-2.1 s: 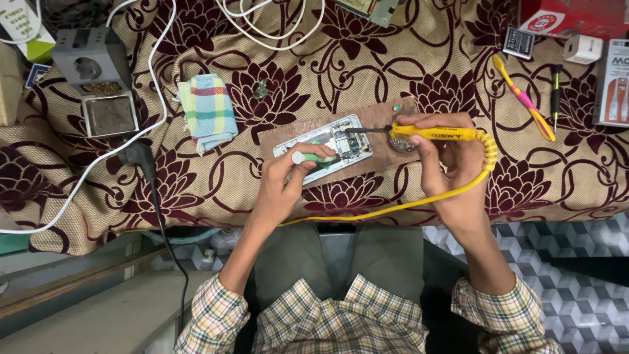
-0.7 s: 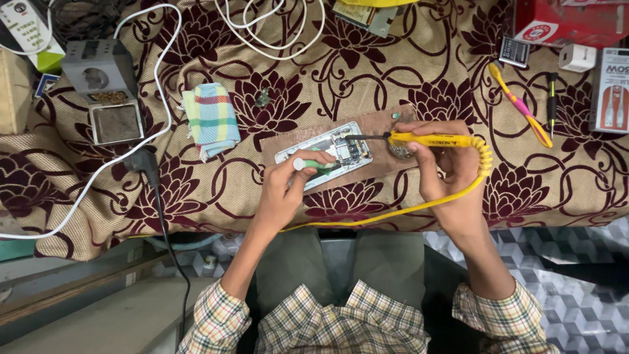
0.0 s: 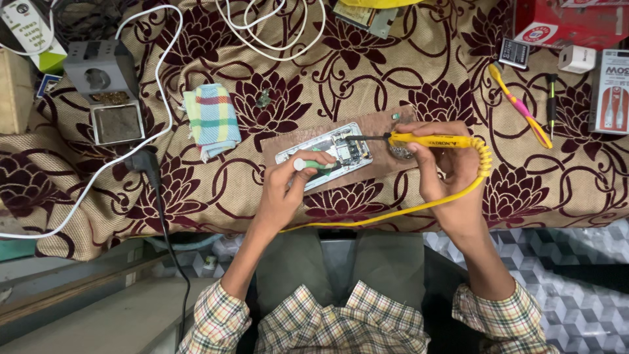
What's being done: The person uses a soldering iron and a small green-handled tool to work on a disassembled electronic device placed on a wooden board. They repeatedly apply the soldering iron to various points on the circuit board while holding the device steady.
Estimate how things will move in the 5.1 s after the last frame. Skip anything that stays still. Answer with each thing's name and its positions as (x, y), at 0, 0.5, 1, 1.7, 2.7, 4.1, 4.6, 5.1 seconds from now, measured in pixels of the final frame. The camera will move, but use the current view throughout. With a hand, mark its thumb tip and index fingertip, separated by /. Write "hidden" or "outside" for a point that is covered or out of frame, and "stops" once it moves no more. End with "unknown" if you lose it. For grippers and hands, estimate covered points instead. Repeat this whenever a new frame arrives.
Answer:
yellow soldering iron: (424, 140) (424, 140) (423, 140) (420, 143) (414, 153) (491, 183) (465, 153) (455, 124)
green-handled screwdriver with white cap: (313, 164) (312, 164) (312, 164) (313, 164) (287, 149) (301, 155) stops
left hand: (313, 165)/(324, 162) (311, 165)/(324, 162) (313, 163)/(324, 161) (312, 164)/(324, 161) (282, 148)/(295, 146) (300, 156)/(310, 148) (296, 152)/(308, 145) (294, 156)/(307, 147)
right hand: (415, 145)/(419, 131) (414, 144)/(418, 131) (415, 145)/(418, 132) (410, 147)/(416, 134) (405, 157)/(405, 144) (487, 177)/(503, 173) (462, 146)/(470, 144) (457, 115)/(462, 108)

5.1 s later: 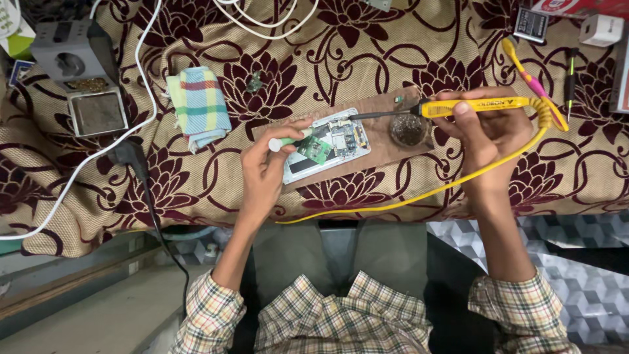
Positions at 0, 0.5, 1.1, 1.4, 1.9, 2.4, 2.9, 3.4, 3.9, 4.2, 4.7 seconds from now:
right hand: (460, 97)/(466, 89) (453, 105)/(460, 95) (449, 100)/(455, 92) (447, 101)/(455, 92) (448, 103)/(455, 94) (446, 102)/(455, 91) (446, 102)/(454, 93) (446, 107)/(454, 97) (444, 102)/(453, 92) stops

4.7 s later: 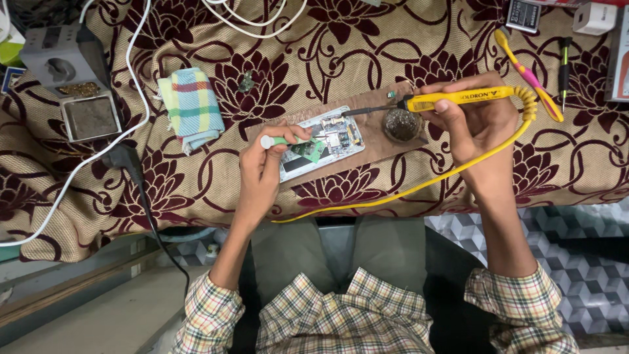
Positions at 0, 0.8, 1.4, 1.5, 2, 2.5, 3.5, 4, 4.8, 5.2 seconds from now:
yellow soldering iron: (443, 99) (515, 101) (497, 106) (505, 105) (497, 106) (436, 113) (428, 104) stops
right hand: (439, 92)/(448, 80) (506, 92)/(522, 84) (492, 103)/(504, 95) (499, 100)/(512, 91) (493, 101)/(503, 92) (434, 111)/(443, 105) (426, 102)/(433, 92) stops

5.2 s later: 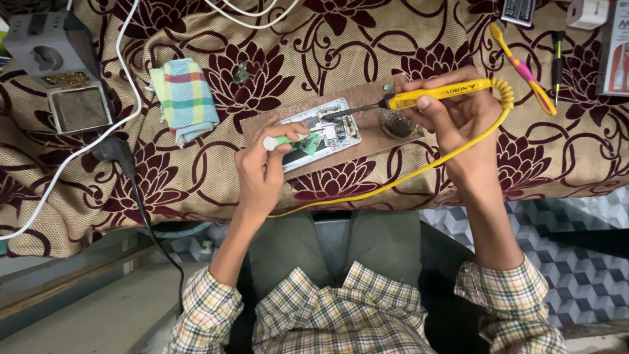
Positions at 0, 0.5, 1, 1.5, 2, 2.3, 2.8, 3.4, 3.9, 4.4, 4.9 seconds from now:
yellow soldering iron: (424, 95) (424, 97) (421, 105) (419, 108) (492, 97) (513, 100) (509, 102) (433, 123) (422, 120) (410, 133) (405, 138)
green-handled screwdriver with white cap: (288, 139) (283, 135) (284, 131) (283, 130) (286, 134) (305, 144) (297, 142) (292, 143) (293, 142) (277, 144) (280, 146)
white disassembled smartphone: (312, 137) (312, 137) (312, 137) (312, 137) (312, 137) (312, 137) (311, 137) (307, 137) (306, 135) (297, 142) (294, 141)
left hand: (286, 137)/(293, 135) (281, 134)/(287, 132) (282, 133)/(290, 123) (282, 133)/(271, 111) (285, 138)/(280, 127) (298, 147)/(303, 136) (290, 143)/(297, 128) (289, 143)/(290, 133) (289, 144)/(289, 134) (272, 145)/(275, 134) (277, 145)/(278, 138)
right hand: (423, 97)/(431, 86) (422, 99)/(429, 87) (420, 110)/(424, 99) (416, 112)/(423, 101) (488, 97)/(501, 85) (509, 96)/(523, 84) (504, 98)/(515, 89) (428, 126)/(436, 113) (421, 124)/(427, 111) (404, 139)/(409, 129) (402, 144)/(402, 132)

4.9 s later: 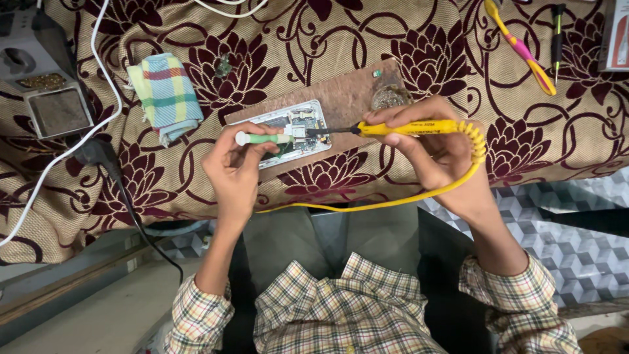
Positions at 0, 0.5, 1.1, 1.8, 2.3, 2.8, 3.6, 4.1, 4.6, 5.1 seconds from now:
yellow soldering iron: (397, 129) (396, 117) (396, 114) (396, 110) (395, 118) (388, 123) stops
green-handled screwdriver with white cap: (266, 139) (261, 135) (226, 172) hidden hidden hidden (260, 189) (260, 127) stops
left hand: (263, 138)/(264, 130) (260, 136)/(258, 130) (238, 174)/(231, 166) (449, 194)/(459, 175) (459, 176)/(464, 154) (431, 183)/(435, 166) (258, 190)/(262, 188) (257, 132)/(254, 116) (259, 131)/(259, 114) (259, 129)/(254, 113)
right hand: (394, 136)/(394, 122) (391, 122)/(395, 111) (392, 118)/(395, 106) (392, 116)/(394, 103) (392, 123)/(393, 112) (383, 129)/(385, 119) stops

